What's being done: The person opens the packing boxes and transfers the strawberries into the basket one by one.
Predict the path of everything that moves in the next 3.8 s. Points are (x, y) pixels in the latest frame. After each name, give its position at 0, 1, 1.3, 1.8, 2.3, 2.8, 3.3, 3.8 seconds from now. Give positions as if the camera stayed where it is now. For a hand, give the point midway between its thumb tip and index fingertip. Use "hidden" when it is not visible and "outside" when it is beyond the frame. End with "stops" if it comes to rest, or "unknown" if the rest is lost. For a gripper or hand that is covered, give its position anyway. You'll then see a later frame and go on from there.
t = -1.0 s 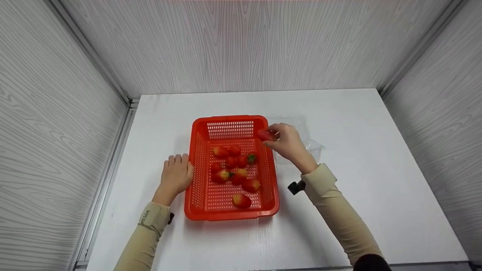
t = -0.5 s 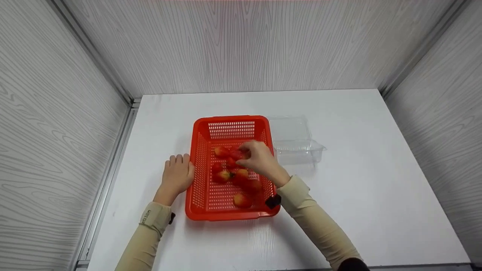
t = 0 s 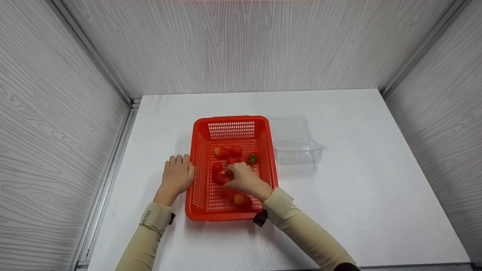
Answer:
red and yellow strawberry: (224, 178) (227, 196) stops
right hand: (221, 178) (225, 193) (225, 192) (223, 188) (258, 161) (275, 170) (284, 150) unknown

